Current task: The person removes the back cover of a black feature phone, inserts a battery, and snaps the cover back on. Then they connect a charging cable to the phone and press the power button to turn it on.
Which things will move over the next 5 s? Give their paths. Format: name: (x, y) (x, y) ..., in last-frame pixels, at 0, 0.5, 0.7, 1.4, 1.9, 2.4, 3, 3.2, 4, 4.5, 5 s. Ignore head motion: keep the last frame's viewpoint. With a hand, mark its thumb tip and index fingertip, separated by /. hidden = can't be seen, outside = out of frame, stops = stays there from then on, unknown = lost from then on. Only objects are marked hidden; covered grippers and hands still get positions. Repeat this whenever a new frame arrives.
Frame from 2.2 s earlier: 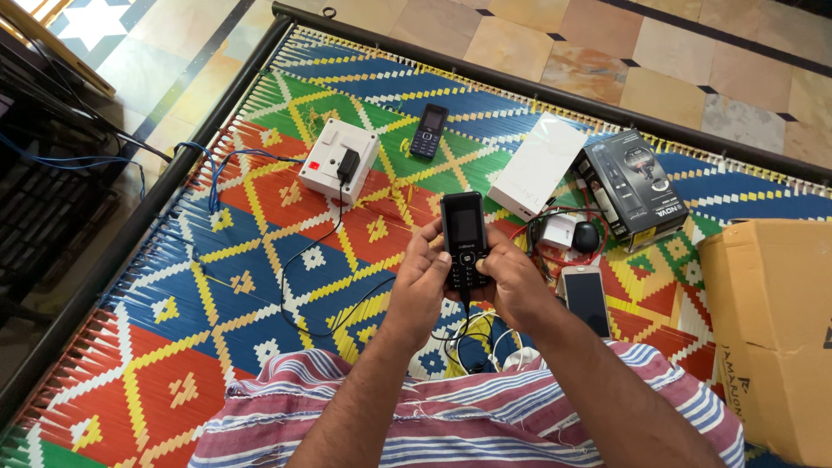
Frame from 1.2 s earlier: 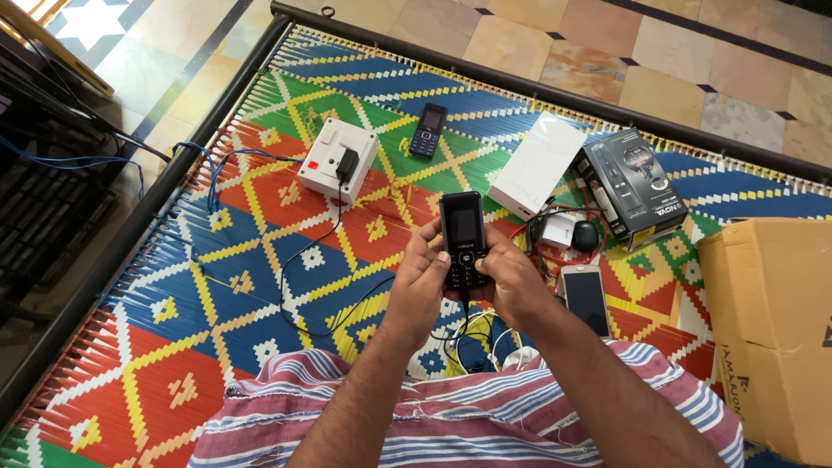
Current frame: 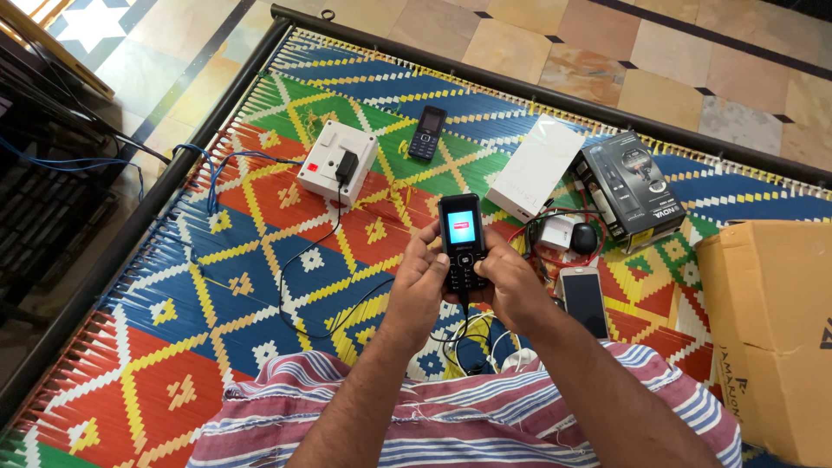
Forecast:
black feature phone with large keypad: (463, 243) (462, 242) (462, 242) (461, 241) (464, 244) (468, 247) (440, 235) (436, 230) (447, 225) (453, 224) (456, 223)
left hand: (442, 255)/(443, 222) (442, 253)/(444, 222) (442, 253)/(445, 220) (442, 253)/(443, 220) (445, 256)/(444, 225) (451, 259)/(451, 227) (424, 250)/(427, 216) (430, 244)/(423, 211) (430, 245)/(426, 204) stops
right hand: (480, 263)/(454, 230) (477, 262)/(455, 231) (478, 262)/(456, 231) (468, 259)/(454, 233) (456, 256)/(450, 237) (470, 241)/(452, 238) (548, 217)/(459, 237) (531, 231)/(519, 222) (471, 265)/(463, 222) (478, 267)/(473, 222) (479, 267)/(474, 222)

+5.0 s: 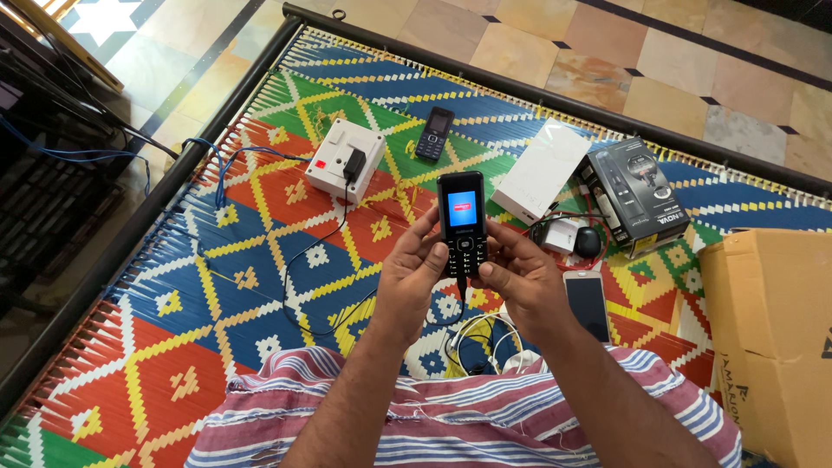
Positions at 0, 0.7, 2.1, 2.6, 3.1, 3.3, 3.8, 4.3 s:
black feature phone with large keypad: (464, 224) (465, 224) (464, 227) (465, 224) (465, 223) (466, 221) (480, 233) (487, 238)
left hand: (442, 244)/(441, 206) (444, 246)/(443, 208) (443, 246)/(442, 209) (442, 244)/(443, 205) (444, 244)/(441, 206) (446, 243)/(444, 207) (458, 253)/(457, 216) (467, 259)/(463, 222)

